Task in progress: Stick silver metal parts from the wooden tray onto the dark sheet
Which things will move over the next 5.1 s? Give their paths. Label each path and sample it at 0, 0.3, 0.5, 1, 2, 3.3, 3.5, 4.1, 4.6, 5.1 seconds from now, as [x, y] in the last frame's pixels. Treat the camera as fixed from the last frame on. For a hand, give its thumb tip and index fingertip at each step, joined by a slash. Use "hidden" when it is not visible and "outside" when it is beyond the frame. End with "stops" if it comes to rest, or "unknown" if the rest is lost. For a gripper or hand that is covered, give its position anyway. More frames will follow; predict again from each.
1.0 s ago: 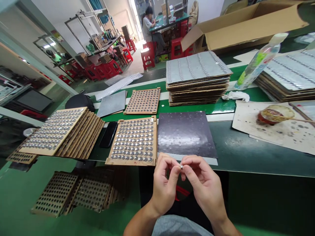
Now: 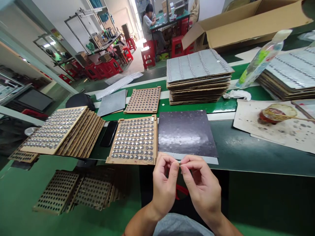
small silver metal part: [202, 111] [202, 111] [202, 111] [202, 111] [202, 111] [202, 111] [202, 111] [202, 111] [201, 111] [194, 114]
left hand: [176, 159]/[177, 167] [176, 158]/[178, 167] [176, 160]/[178, 168] [177, 162]/[179, 170] [176, 160]/[178, 168] [152, 129]/[156, 138] [139, 118]/[136, 118] [137, 119]/[133, 117] [138, 132]/[139, 134] [165, 143]/[165, 146]
right hand: [182, 165]/[182, 169] [184, 165]/[183, 167] [183, 164]/[182, 166] [187, 161]/[185, 165] [185, 169]/[179, 168] [186, 157]/[184, 153] [189, 150]/[189, 145] [198, 140]/[196, 139] [201, 111]/[205, 107] [194, 114]/[194, 115]

